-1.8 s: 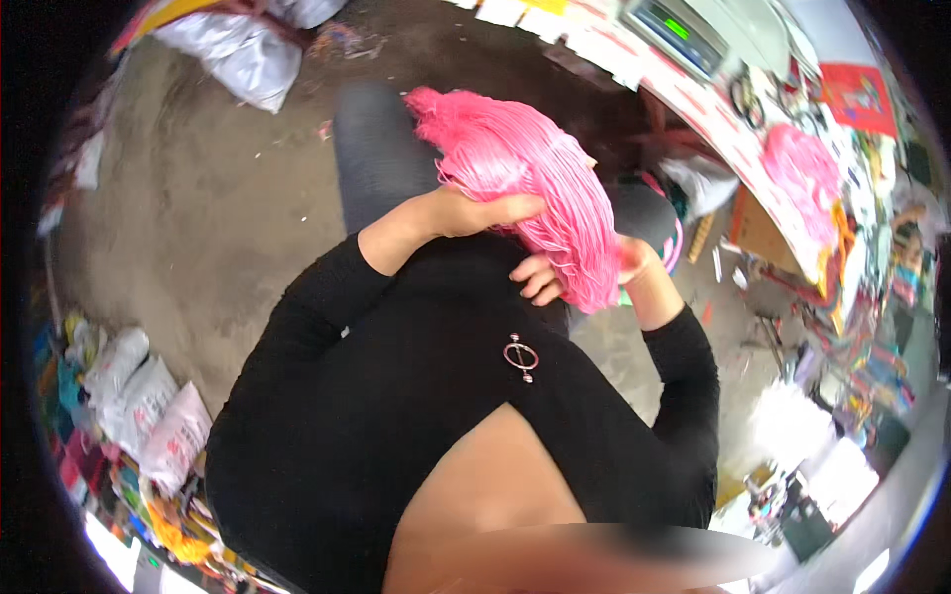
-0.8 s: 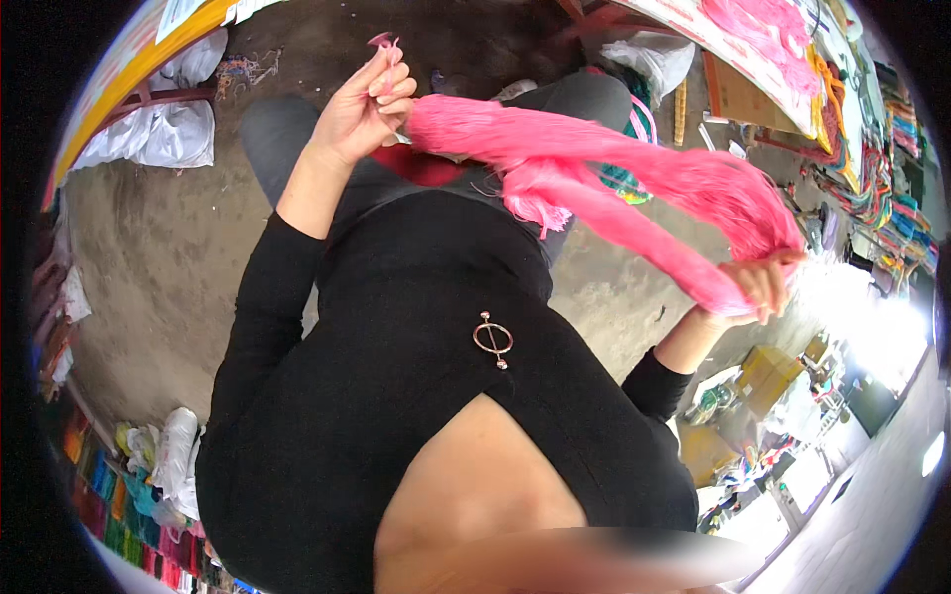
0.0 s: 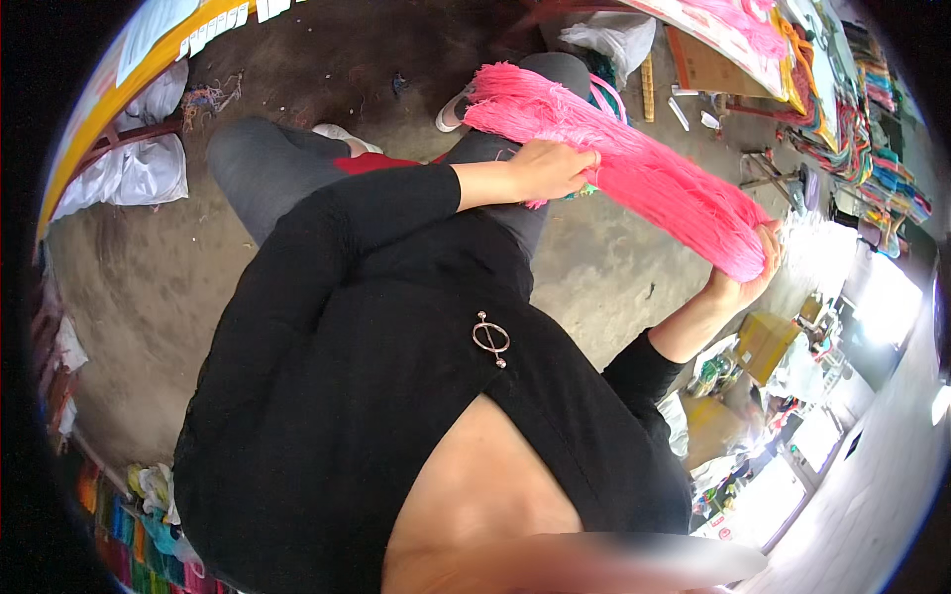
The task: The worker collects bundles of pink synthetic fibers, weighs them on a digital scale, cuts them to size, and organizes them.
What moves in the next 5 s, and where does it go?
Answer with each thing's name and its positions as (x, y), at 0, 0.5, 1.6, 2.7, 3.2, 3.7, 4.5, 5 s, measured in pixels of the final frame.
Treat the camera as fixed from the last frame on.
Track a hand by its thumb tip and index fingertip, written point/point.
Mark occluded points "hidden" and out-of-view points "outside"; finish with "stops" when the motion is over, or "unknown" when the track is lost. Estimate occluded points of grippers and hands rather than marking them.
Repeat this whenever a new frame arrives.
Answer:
large pink fiber bundle: (654, 178) (692, 194) (622, 218) (194, 208) (67, 369) (180, 322) (267, 215) (263, 211)
left hand: (589, 177)/(592, 164) (471, 95)/(493, 106) (532, 84)/(516, 88) (113, 272)/(166, 150) unknown
right hand: (784, 247)/(787, 223) (774, 313)/(782, 273) (728, 355)/(725, 346) (291, 249)/(267, 210) (389, 106)/(376, 92) (425, 102)/(408, 90) (351, 153)/(347, 158) (379, 154)/(369, 172)

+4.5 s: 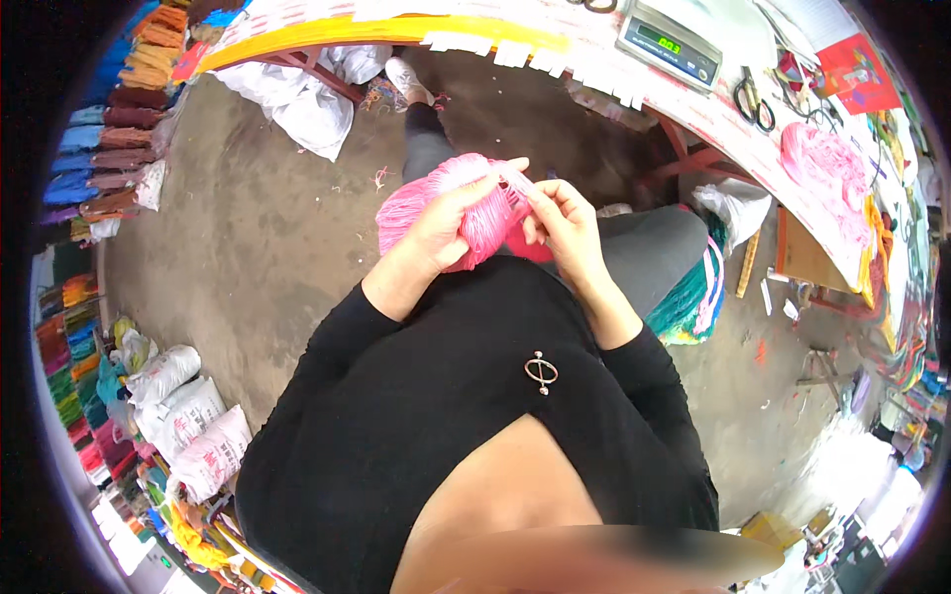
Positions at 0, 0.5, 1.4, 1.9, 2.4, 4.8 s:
large pink fiber bundle: (446, 200) (438, 198) (290, 209) (362, 178) (399, 190) (376, 231)
small pink fiber bundle: hidden hidden (713, 253) (735, 90) outside outside
left hand: (500, 176)/(526, 168) (499, 196)/(520, 202) (237, 216)/(242, 200) (400, 170)/(425, 180) (469, 196)/(490, 189) (348, 220)/(356, 229)
right hand: (528, 197)/(521, 199) (543, 211)/(529, 219) (845, 278)/(832, 278) unknown

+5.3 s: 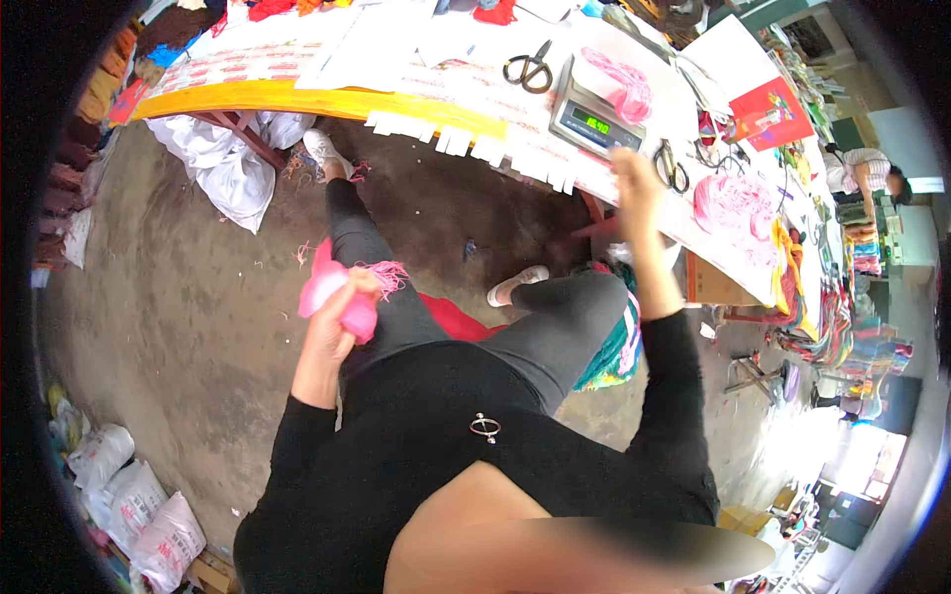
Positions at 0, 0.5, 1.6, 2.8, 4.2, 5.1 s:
large pink fiber bundle: (339, 294) (368, 279) (428, 221) (430, 217) (341, 256) (409, 259)
small pink fiber bundle: (624, 86) (624, 86) (597, 107) (585, 113) (628, 89) (628, 89)
left hand: (345, 283)/(367, 277) (422, 258)/(447, 252) (543, 170)/(568, 180) (542, 178)/(554, 179) (359, 223)/(386, 230) (491, 228)/(512, 230)
right hand: (608, 162)/(605, 159) (433, 280)/(432, 278) (593, 178)/(575, 186) (581, 181)/(572, 185) (617, 162)/(619, 152) (538, 234)/(529, 205)

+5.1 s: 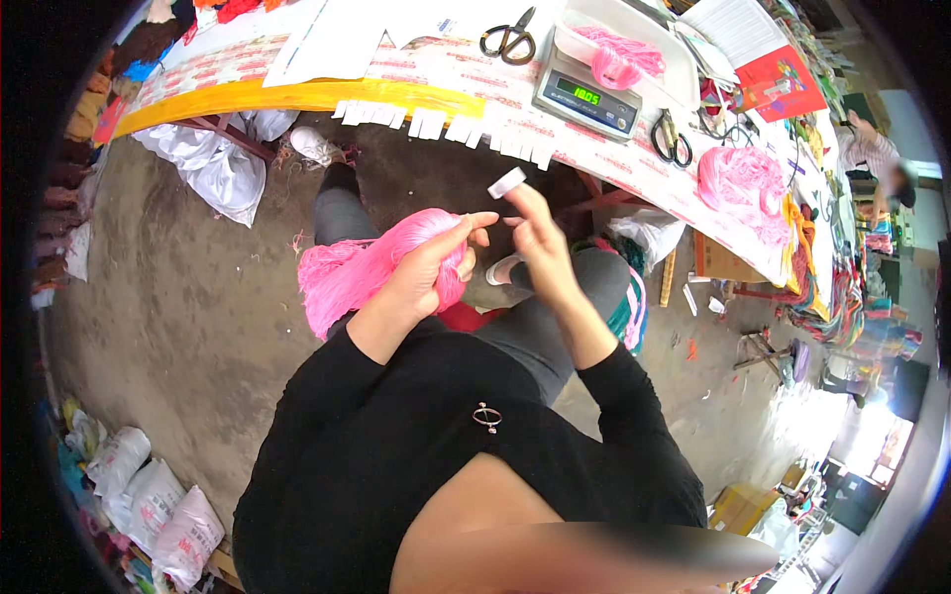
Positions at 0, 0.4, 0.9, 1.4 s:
small pink fiber bundle: (618, 58) (618, 58) (618, 58) (646, 128)
small white label: (507, 183) (470, 217) (469, 213) (475, 280)
left hand: (463, 221)/(489, 220) (459, 219)/(476, 225) (447, 221)/(453, 224) (466, 278)/(469, 276)
right hand: (517, 224)/(508, 191) (474, 273)/(469, 217) (583, 131)/(605, 112) (589, 235)/(593, 232)

